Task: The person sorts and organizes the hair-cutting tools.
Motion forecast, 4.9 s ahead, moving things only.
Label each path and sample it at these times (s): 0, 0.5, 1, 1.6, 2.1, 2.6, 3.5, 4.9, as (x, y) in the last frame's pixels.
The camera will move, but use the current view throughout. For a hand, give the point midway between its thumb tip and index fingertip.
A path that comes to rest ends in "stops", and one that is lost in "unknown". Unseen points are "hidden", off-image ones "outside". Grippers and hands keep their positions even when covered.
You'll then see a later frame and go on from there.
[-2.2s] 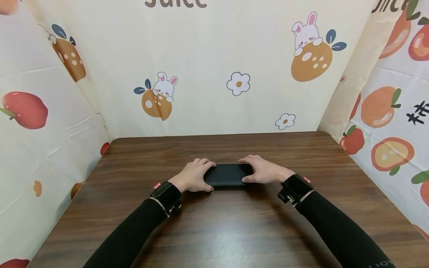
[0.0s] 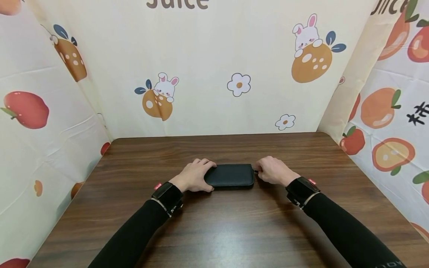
right hand: (263, 174) (258, 172) (262, 174) (260, 176) (260, 179) (262, 181) (261, 185) (260, 189)

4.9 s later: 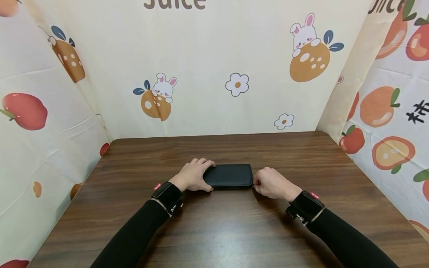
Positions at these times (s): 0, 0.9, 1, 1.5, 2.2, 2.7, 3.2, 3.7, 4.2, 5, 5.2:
right hand: (259, 189) (254, 193) (254, 193) (253, 193) (253, 193) (250, 193) (248, 193) (245, 196) (241, 197) (238, 196) (236, 195)

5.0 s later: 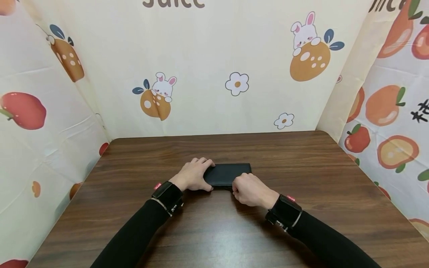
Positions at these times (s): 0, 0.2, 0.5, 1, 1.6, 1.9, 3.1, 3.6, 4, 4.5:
left hand: (214, 177) (214, 177) (214, 177) (214, 177) (214, 177) (214, 177) (213, 178) (209, 182) (213, 196) (218, 196)
right hand: (237, 196) (236, 196) (232, 196) (232, 196) (225, 195) (224, 195) (218, 196) (220, 196) (220, 198) (220, 200)

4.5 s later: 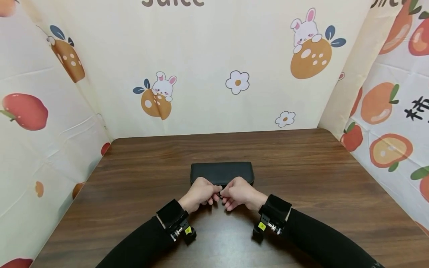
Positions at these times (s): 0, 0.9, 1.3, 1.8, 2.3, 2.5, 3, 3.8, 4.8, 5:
left hand: (220, 195) (218, 197) (216, 195) (212, 193) (206, 193) (206, 193) (198, 192) (192, 192) (190, 190) (188, 189)
right hand: (221, 199) (228, 175) (232, 175) stops

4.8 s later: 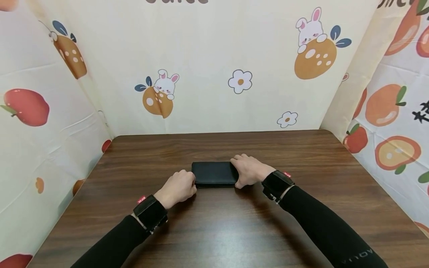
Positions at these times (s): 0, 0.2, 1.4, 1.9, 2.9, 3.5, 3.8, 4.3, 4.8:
left hand: (191, 189) (189, 188) (185, 184) (183, 180) (184, 180) (186, 176) (186, 175) (186, 171) (185, 171)

